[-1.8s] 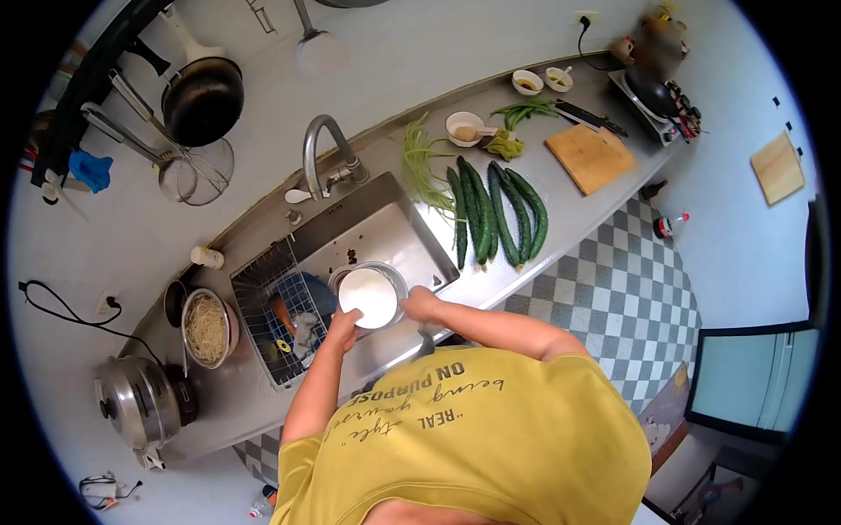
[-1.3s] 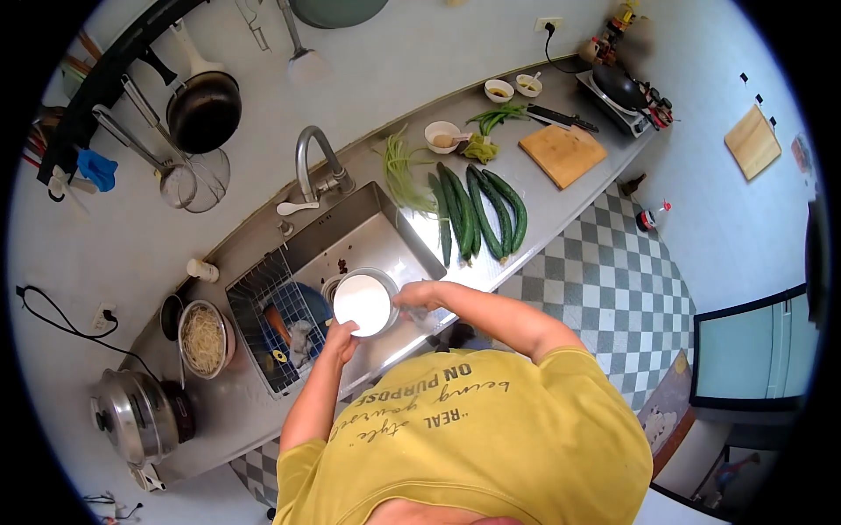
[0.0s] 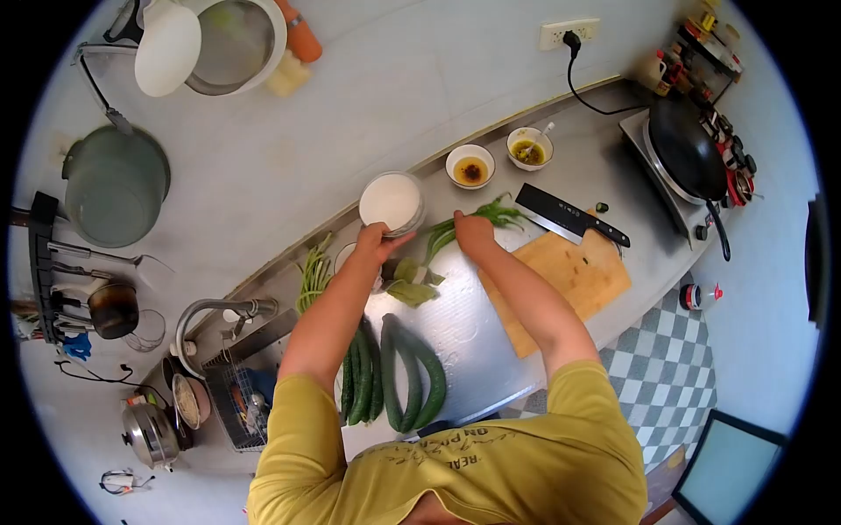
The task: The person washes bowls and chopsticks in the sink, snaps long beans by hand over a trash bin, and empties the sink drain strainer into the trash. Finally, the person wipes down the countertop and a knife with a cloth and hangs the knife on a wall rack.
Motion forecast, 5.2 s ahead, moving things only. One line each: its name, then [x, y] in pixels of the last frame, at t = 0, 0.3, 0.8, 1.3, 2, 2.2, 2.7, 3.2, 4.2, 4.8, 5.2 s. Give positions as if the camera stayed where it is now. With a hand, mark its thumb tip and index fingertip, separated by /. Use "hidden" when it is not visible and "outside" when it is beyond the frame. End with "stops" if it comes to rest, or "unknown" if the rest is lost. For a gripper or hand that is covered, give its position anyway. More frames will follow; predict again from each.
stack of white bowls: [392, 203] [407, 198] [411, 198] stops
small white bowl with ginger and a packet: [347, 259] [347, 259] [347, 259] [359, 267] [383, 193] [397, 193] [410, 197] stops
small dark green vegetable scrap: [602, 206] [602, 206] [602, 206] [602, 206] [602, 206] [602, 206] [602, 206] [602, 206] [600, 193] [581, 261] [558, 318]
left hand: [388, 228]/[389, 215] [405, 220]/[403, 206] [401, 214]/[401, 213] [346, 291]/[337, 284] [365, 214]/[360, 205] [381, 207]/[374, 199] [387, 206]/[377, 197] [397, 203]/[378, 186] [361, 322]/[360, 309] [358, 418]/[355, 408] [374, 490]/[370, 483]
right hand: [464, 226]/[461, 217] [475, 239]/[473, 229] [451, 324]/[451, 315] [410, 298]/[407, 272] [414, 297]/[409, 279] [409, 285]/[412, 282] [413, 292]/[411, 280] [473, 250]/[474, 236] [602, 191]/[606, 190] [586, 256]/[589, 257] [550, 303]/[546, 301]

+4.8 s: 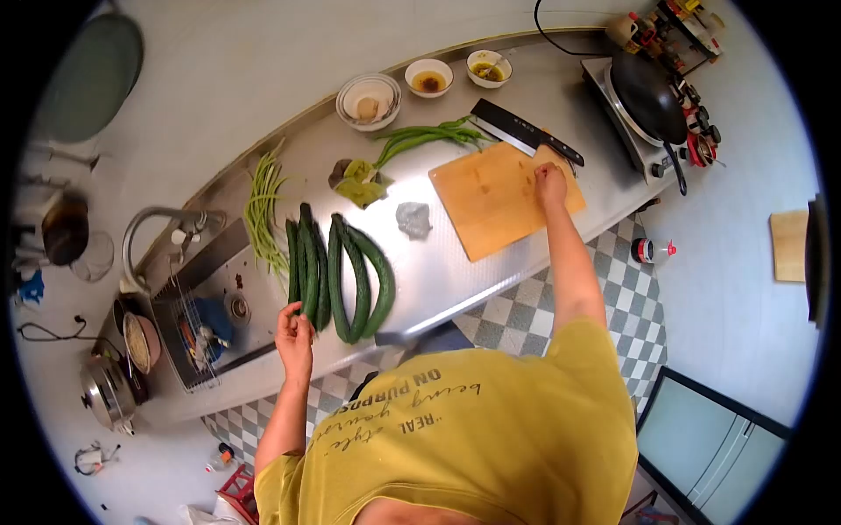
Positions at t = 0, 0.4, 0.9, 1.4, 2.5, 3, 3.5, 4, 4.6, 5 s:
small dark green vegetable scrap: [534, 169] [511, 217] [397, 267] [390, 459] hidden outside hidden hidden hidden hidden
left hand: [304, 315]/[301, 305] [324, 410]/[319, 402] [389, 448]/[383, 443] [504, 493]/[499, 494] [558, 517]/[557, 516] outside outside outside outside [360, 508]/[360, 506]
right hand: [540, 168]/[542, 170] [503, 201]/[499, 199] [377, 267]/[369, 264] [382, 471]/[380, 470] outside outside outside outside [445, 518]/[439, 515] [498, 456]/[495, 450]

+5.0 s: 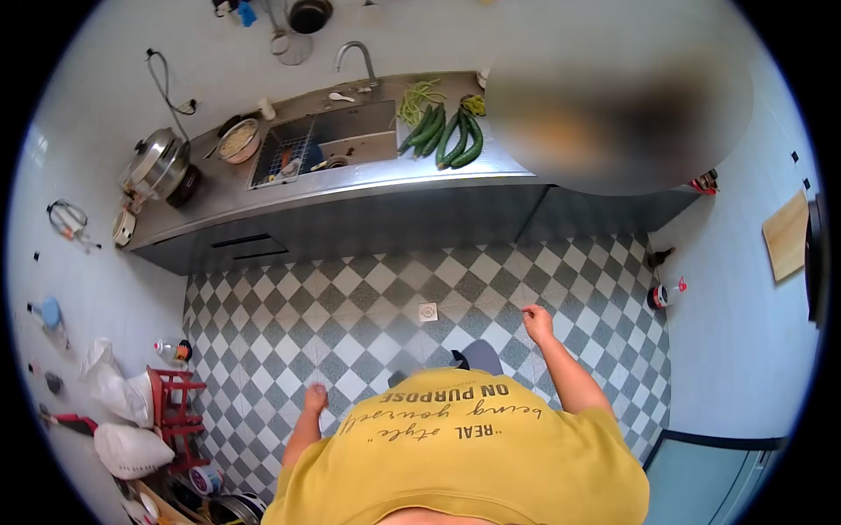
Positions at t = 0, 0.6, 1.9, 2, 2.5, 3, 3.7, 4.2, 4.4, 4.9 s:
pickled green leaves: [473, 105] [473, 105] [541, 130] [539, 127] [542, 133] [547, 134] [547, 134] [547, 134] [547, 134] hidden
bunch of long green beans: [418, 100] [418, 100] [418, 100] [415, 94] [410, 104] [415, 100] [386, 68] [376, 79] [368, 82] [347, 113]
left hand: [322, 388]/[323, 387] [402, 258]/[403, 255] [419, 101]/[411, 93] [419, 96]/[408, 86] [415, 102]/[405, 96] [425, 94]/[414, 95] [397, 60]/[391, 60] [384, 60]/[382, 61] [376, 61]/[374, 60] [343, 87]/[346, 91]
right hand: [525, 317]/[523, 310] [506, 126]/[503, 119] [554, 112]/[553, 107] [554, 113]/[552, 109] [566, 127]/[562, 123] [555, 130]/[552, 127] [464, 98]/[459, 96] [396, 67]/[392, 68] stops

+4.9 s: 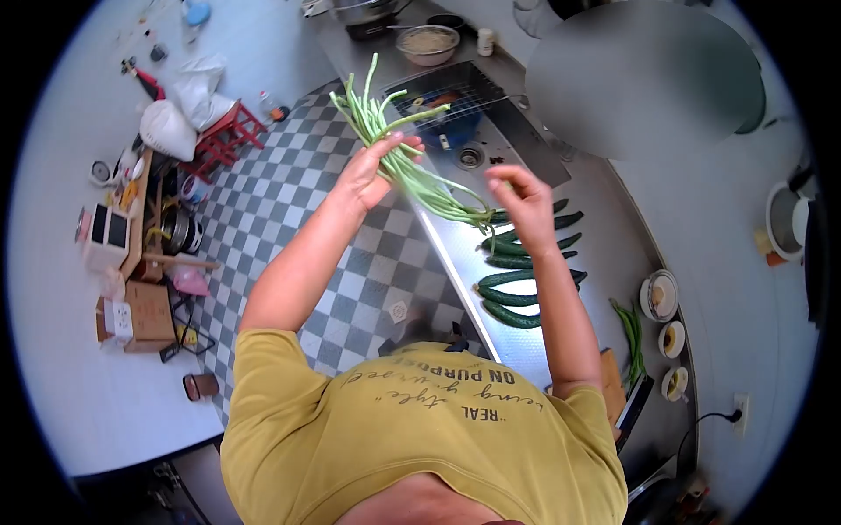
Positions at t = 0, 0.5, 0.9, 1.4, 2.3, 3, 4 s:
bunch of long green beans: [398, 160] [272, 225] [178, 293] [142, 319] [112, 330] [113, 391] [121, 422]
snapped-off bean ends: hidden hidden hidden [178, 291] [154, 287] [115, 364] [123, 377]
left hand: [401, 133]/[412, 139] [277, 199]/[281, 195] [180, 274]/[184, 269] [142, 307]/[145, 306] [121, 322]/[122, 323] [118, 385]/[119, 383] [120, 432]/[121, 432]
right hand: [493, 180]/[489, 174] [332, 245]/[331, 235] [222, 275]/[223, 271] [174, 298]/[180, 298] [146, 280]/[146, 286] [117, 371]/[119, 371] [120, 375]/[122, 377]

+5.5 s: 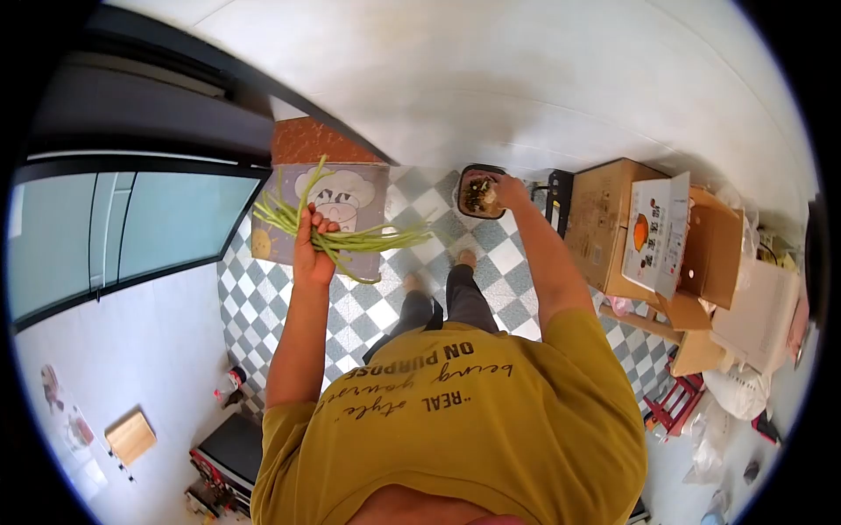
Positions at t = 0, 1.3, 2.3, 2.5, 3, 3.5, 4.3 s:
bunch of long green beans: [339, 238] [624, 342] [733, 276] [733, 258] [738, 267] [730, 284] [764, 301]
open cardboard box of eggs: [681, 241] [681, 241] [680, 243] [687, 235] [684, 240] [686, 246] [696, 260]
left hand: [304, 211]/[312, 208] [605, 251]/[590, 264] [693, 259]/[686, 250] [696, 231]/[693, 227] [695, 247]/[692, 242] [691, 250]/[681, 251] [729, 264]/[722, 260]
right hand: [494, 187]/[496, 184] [641, 358]/[650, 353] [696, 309]/[701, 304] [707, 302]/[709, 297] [692, 307]/[697, 302] [693, 330]/[708, 326] [725, 305]/[730, 291]

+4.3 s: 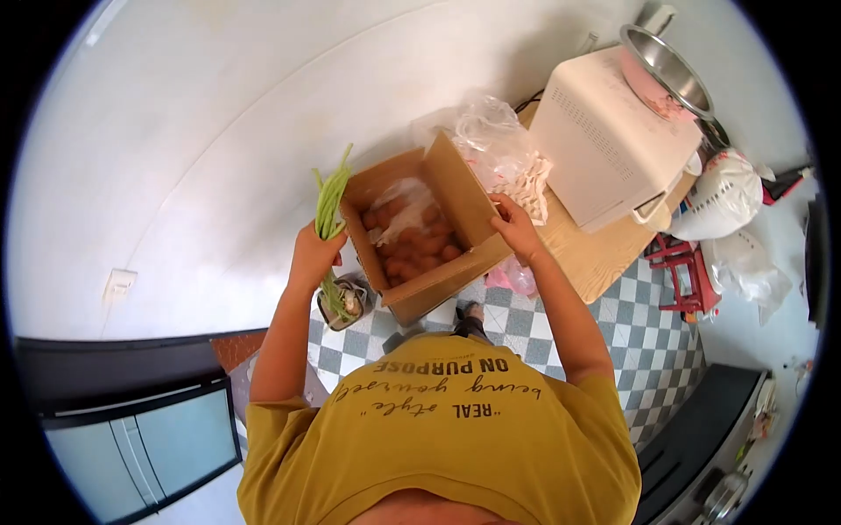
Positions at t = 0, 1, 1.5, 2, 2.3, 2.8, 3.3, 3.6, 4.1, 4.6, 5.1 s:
bunch of long green beans: [327, 234] [542, 232] [576, 294] [595, 252] [591, 246] [594, 242] [594, 242] [594, 242] [594, 242] hidden hidden
left hand: [348, 230]/[340, 237] [554, 163]/[533, 200] [591, 269]/[584, 284] [584, 245]/[580, 251] [574, 250]/[569, 259] [568, 246]/[562, 247] [577, 244]/[571, 249] [580, 263]/[577, 268] [619, 355]/[622, 347] [619, 505]/[623, 501] outside
right hand: [490, 217]/[484, 200] [543, 307]/[535, 295] [612, 330]/[598, 307] [619, 262]/[617, 258] [609, 260]/[610, 259] [608, 252]/[607, 249] [623, 296]/[621, 292] [617, 376]/[613, 373] [548, 465]/[552, 464] outside outside

